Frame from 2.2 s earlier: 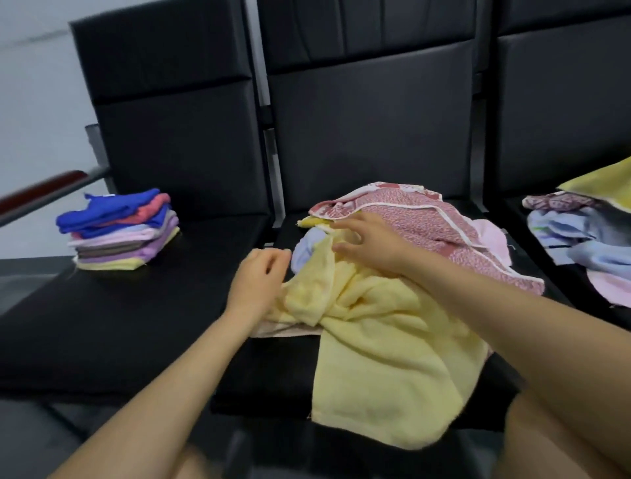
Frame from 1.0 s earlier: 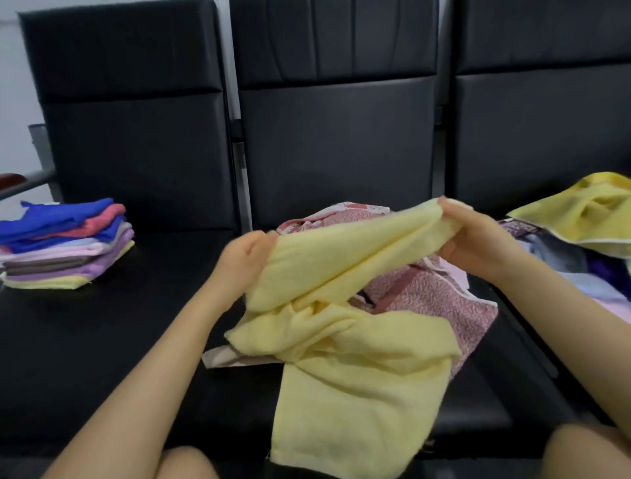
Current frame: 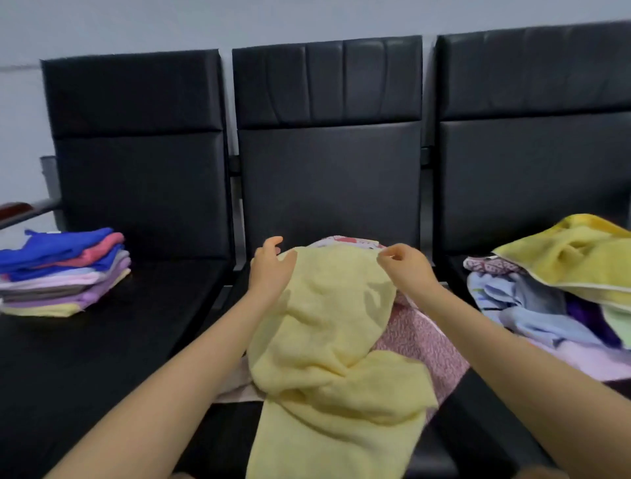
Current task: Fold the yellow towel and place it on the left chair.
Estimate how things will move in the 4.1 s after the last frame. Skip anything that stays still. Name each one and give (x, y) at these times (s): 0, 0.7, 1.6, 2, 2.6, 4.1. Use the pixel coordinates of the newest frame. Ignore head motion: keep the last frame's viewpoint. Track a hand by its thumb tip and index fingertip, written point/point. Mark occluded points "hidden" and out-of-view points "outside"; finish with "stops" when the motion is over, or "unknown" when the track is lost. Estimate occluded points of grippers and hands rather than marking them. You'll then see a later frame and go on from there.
pale yellow towel: (335, 360) (327, 372) (342, 371) (341, 364) (323, 377) (329, 342)
left hand: (293, 250)/(280, 238) (280, 352)/(275, 370) (319, 281)/(320, 277) (256, 268)/(258, 262) (292, 330)/(284, 330) (326, 350)/(324, 349)
right hand: (381, 257)/(379, 261) (340, 338)/(361, 349) (355, 292)/(338, 292) (410, 294)/(406, 266) (329, 419)/(334, 416) (330, 349)/(334, 362)

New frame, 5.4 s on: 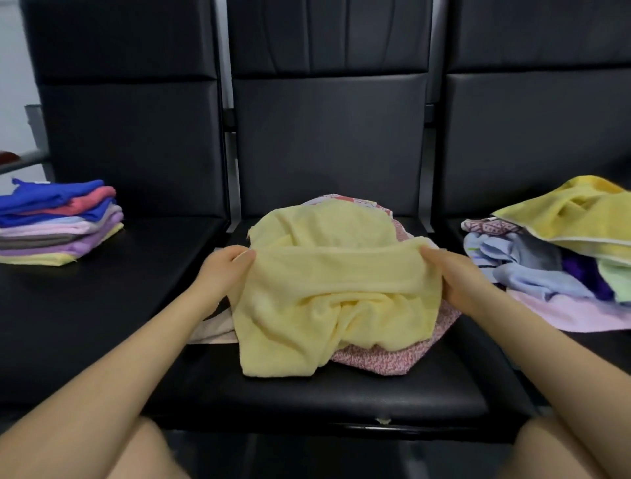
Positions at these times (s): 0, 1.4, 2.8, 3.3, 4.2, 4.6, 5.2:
pale yellow towel: (333, 286) (352, 306) (339, 301) (342, 156) (338, 311) (340, 317) (347, 310)
left hand: (253, 250)/(260, 261) (252, 239)/(262, 244) (233, 228)/(243, 226) outside (241, 198)/(247, 193) (253, 211)/(247, 203) (334, 317)/(319, 335)
right hand: (418, 247)/(417, 250) (447, 228)/(443, 239) (424, 231)/(432, 251) outside (432, 203)/(432, 216) (409, 218)/(408, 210) (386, 297)/(384, 303)

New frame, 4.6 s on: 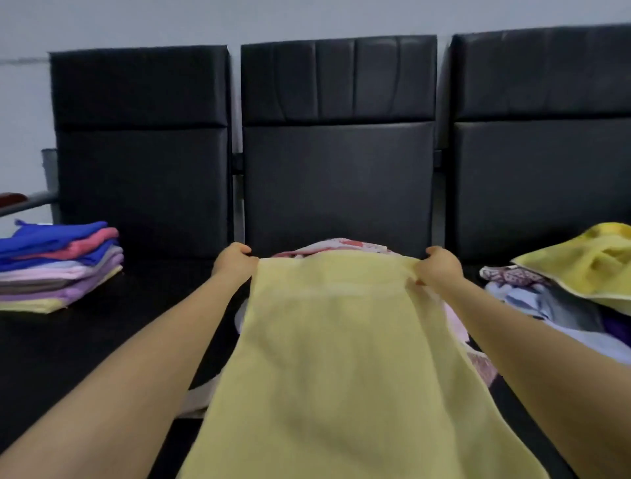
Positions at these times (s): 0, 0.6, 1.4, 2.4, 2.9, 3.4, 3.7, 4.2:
pale yellow towel: (350, 380) (361, 384) (349, 380) (351, 361) (353, 400) (347, 340) stops
left hand: (257, 258)/(252, 249) (346, 393)/(328, 415) outside/(342, 469) (212, 350)/(227, 363) (201, 343)/(211, 354) (234, 276)/(239, 279) (257, 308)/(252, 301) (250, 322)/(246, 310)
right hand: (424, 268)/(422, 258) (406, 367)/(404, 376) (387, 469)/(381, 456) (471, 357)/(449, 361) (454, 350)/(452, 367) (463, 283)/(451, 282) (443, 313)/(449, 307) (444, 329)/(453, 331)

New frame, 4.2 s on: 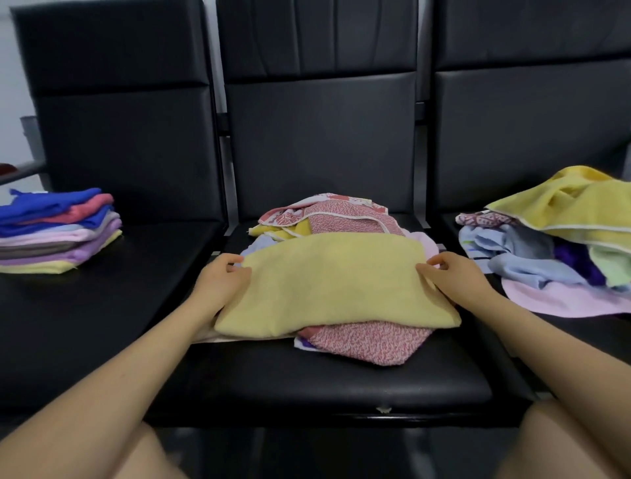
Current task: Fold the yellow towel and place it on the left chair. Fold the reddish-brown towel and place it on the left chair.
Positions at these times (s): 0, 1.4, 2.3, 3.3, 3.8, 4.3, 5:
pale yellow towel: (335, 281) (331, 279) (313, 290) (279, 296) (200, 216) (96, 208) (39, 198)
left hand: (248, 267)/(243, 257) (251, 270)/(256, 274) (299, 258)/(293, 270) (245, 291)/(245, 299) (157, 222)/(190, 245) (50, 205)/(61, 210) (5, 188)/outside
right hand: (418, 263)/(427, 265) (414, 228)/(409, 235) (349, 266)/(349, 268) (298, 281)/(311, 284) (189, 165)/(196, 179) (116, 188)/(125, 186) (84, 194)/(100, 192)

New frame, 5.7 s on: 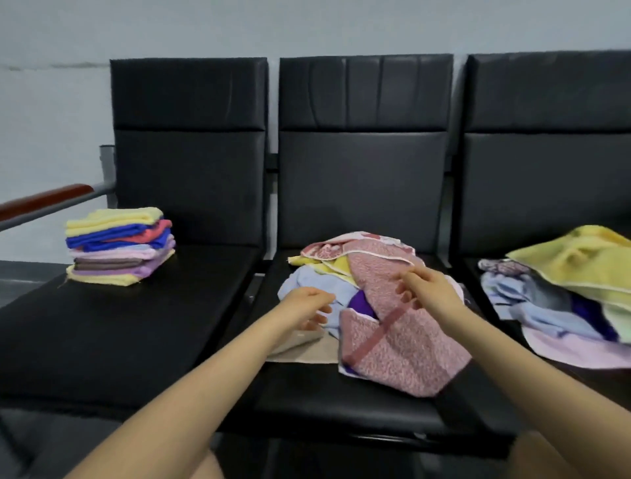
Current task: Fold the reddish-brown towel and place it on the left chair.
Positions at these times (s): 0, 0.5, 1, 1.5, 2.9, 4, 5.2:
reddish-brown patterned towel: (394, 311) (408, 320) (410, 320) (421, 321) (379, 333) (371, 337) (363, 339)
left hand: (335, 297)/(334, 304) (390, 294)/(389, 303) (377, 315)/(368, 321) (330, 293)/(332, 307) (309, 284)/(309, 293) (328, 259)/(333, 266) (345, 267)/(334, 276)
right hand: (405, 275)/(393, 281) (466, 315)/(465, 326) (459, 288)/(454, 300) (517, 298)/(493, 297) (463, 287)/(465, 306) (399, 259)/(404, 278) (360, 266)/(368, 281)

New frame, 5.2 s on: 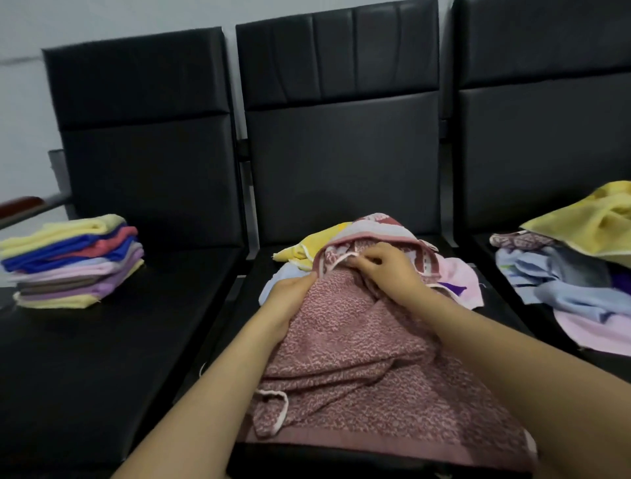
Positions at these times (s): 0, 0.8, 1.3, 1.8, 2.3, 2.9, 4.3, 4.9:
reddish-brown patterned towel: (360, 346) (370, 342) (384, 342) (381, 350) (363, 307) (380, 335) (354, 321) (356, 315)
left hand: (329, 261)/(318, 272) (277, 264)/(276, 276) (358, 240)/(354, 238) (368, 279)/(348, 258) (300, 200)/(296, 206) (341, 257)/(337, 247) (283, 291)/(288, 296) (290, 277)/(296, 287)
right hand: (349, 257)/(360, 274) (457, 285)/(458, 292) (450, 264)/(447, 267) (449, 282)/(442, 279) (443, 201)/(434, 209) (419, 272)/(411, 272) (456, 285)/(465, 293) (431, 275)/(444, 284)

